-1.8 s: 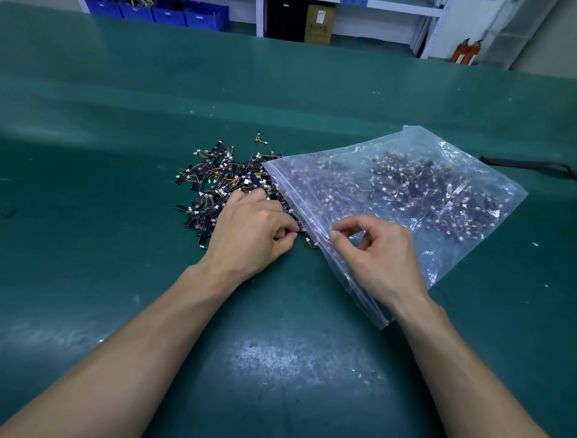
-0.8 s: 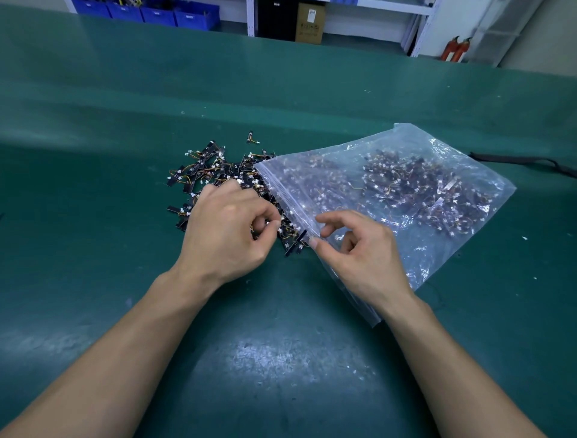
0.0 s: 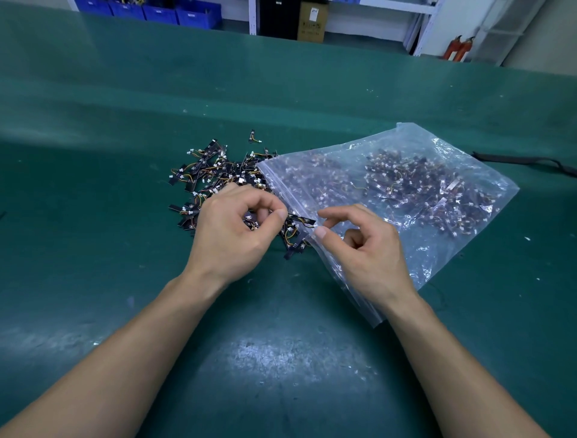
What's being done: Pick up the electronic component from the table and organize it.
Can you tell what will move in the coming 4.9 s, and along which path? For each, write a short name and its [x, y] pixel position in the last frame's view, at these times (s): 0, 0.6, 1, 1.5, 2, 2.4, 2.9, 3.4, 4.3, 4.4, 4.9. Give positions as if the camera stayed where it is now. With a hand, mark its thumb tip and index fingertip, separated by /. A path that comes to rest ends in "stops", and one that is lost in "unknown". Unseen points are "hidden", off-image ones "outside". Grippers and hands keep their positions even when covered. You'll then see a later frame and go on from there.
small black component with wire and white connector: [300, 219] [308, 222] [310, 217] [313, 220] [312, 227] stops
left hand: [280, 208]/[283, 215] [293, 217]/[292, 224] [293, 214]/[295, 221] [297, 217]/[298, 222] [302, 225]/[303, 230] [303, 226]/[304, 229] [303, 226]/[304, 231] stops
right hand: [320, 229]/[318, 218] [318, 225]/[318, 224] [310, 233]/[331, 226] [328, 219]/[322, 221] [317, 226]/[314, 232] stops

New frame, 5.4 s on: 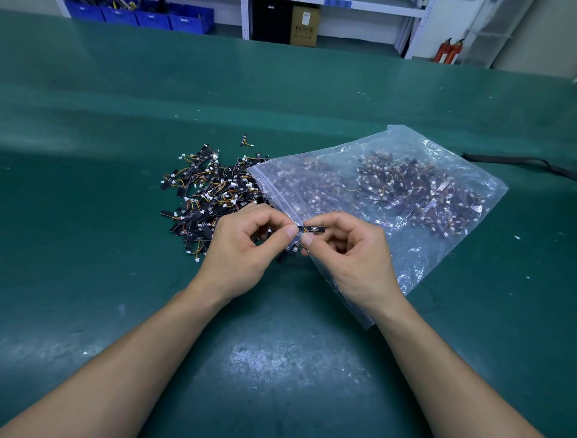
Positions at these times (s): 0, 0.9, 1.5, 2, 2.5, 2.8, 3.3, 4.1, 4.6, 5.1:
left hand: [294, 228]/[294, 236] [292, 227]/[292, 234] [290, 227]/[290, 235] [291, 227]/[291, 233] [293, 228]/[293, 232] [294, 228]/[296, 232] [292, 231]/[294, 235] [294, 225]/[292, 229] [295, 229]/[296, 228] [300, 229]/[298, 224]
right hand: [301, 236]/[304, 228] [313, 227]/[307, 232] [310, 229]/[308, 238] [313, 229]/[307, 228] [313, 228]/[308, 230] [313, 229]/[313, 240] [308, 228]/[307, 238] [307, 231]/[306, 230] [309, 230]/[306, 231] [308, 229]/[309, 224]

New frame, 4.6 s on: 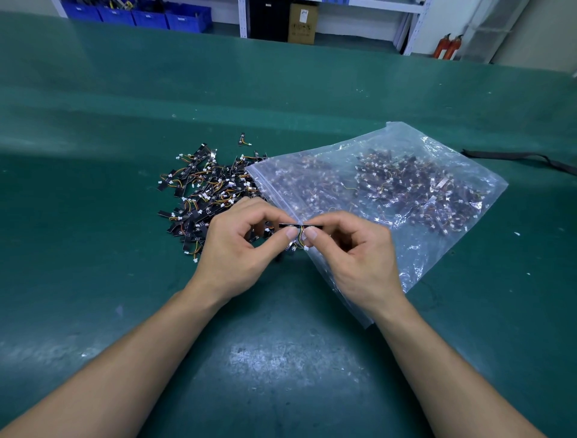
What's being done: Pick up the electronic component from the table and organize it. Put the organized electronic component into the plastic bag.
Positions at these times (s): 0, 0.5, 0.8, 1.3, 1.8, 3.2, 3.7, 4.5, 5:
clear plastic zip bag of components: [378, 200] [378, 200] [378, 200] [378, 200] [378, 200] [394, 196] [395, 196] [376, 201] [376, 201]
small black component with wire and white connector: [301, 227] [302, 225] [301, 226] [302, 227] [301, 227] [334, 215] hidden hidden hidden
small black component with wire and white connector: hidden hidden hidden hidden hidden hidden hidden [281, 256] [296, 236]
left hand: [293, 228]/[294, 227] [297, 228]/[296, 223] [293, 225]/[294, 223] [295, 227]/[295, 226] [292, 227]/[292, 228] [328, 205]/[316, 212] [341, 195]/[335, 195] [272, 254]/[268, 259] [286, 233]/[279, 236]
right hand: [307, 229]/[304, 230] [306, 228]/[307, 223] [306, 230]/[309, 220] [307, 230]/[307, 226] [307, 228]/[305, 227] [351, 207]/[349, 195] [352, 206]/[352, 194] [319, 228]/[314, 219] [309, 222]/[313, 260]

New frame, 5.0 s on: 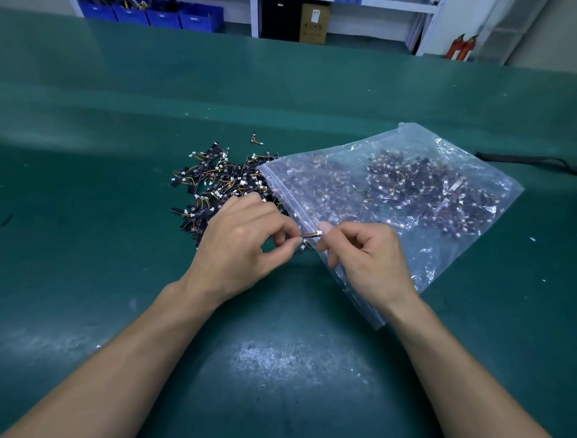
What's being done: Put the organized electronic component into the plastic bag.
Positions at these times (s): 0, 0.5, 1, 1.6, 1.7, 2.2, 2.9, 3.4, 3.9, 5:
left hand: [298, 232]/[291, 235] [297, 230]/[297, 229] [302, 234]/[299, 228] [301, 231]/[298, 226] [301, 231]/[296, 224] [297, 224]/[293, 227] [302, 229]/[301, 230] [301, 230]/[302, 225] [297, 224]/[297, 231] [294, 226]/[295, 234]
right hand: [321, 222]/[325, 260] [318, 228]/[317, 245] [320, 231]/[316, 234] [318, 233]/[317, 229] [318, 234]/[317, 229] [315, 238]/[316, 225] [302, 251]/[304, 239] [322, 227]/[318, 231] [318, 231]/[316, 234] [317, 234]/[313, 238]

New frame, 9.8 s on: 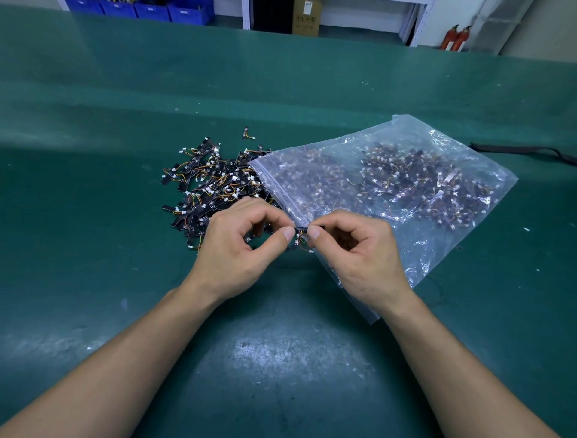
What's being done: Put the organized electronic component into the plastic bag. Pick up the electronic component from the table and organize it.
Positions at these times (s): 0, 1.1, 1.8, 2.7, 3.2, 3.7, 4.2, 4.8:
clear plastic zip bag of components: [382, 195] [382, 195] [397, 192] [387, 195] [382, 196] stops
small black component with wire and white connector: [301, 229] [300, 221] [318, 211] hidden hidden hidden hidden hidden
small black component with wire and white connector: hidden hidden hidden hidden hidden [293, 237] [287, 214] [298, 219]
left hand: [289, 226]/[290, 231] [283, 223]/[283, 229] [310, 206]/[305, 215] [282, 231]/[274, 235] [295, 241]/[286, 223] [296, 240]/[291, 234] [283, 215]/[279, 223] [275, 205]/[284, 202]
right hand: [310, 229]/[305, 236] [322, 239]/[314, 224] [347, 208]/[342, 200] [329, 224]/[328, 217] [321, 225]/[320, 223] [318, 227]/[316, 228] [305, 234]/[308, 232] [310, 225]/[305, 231]

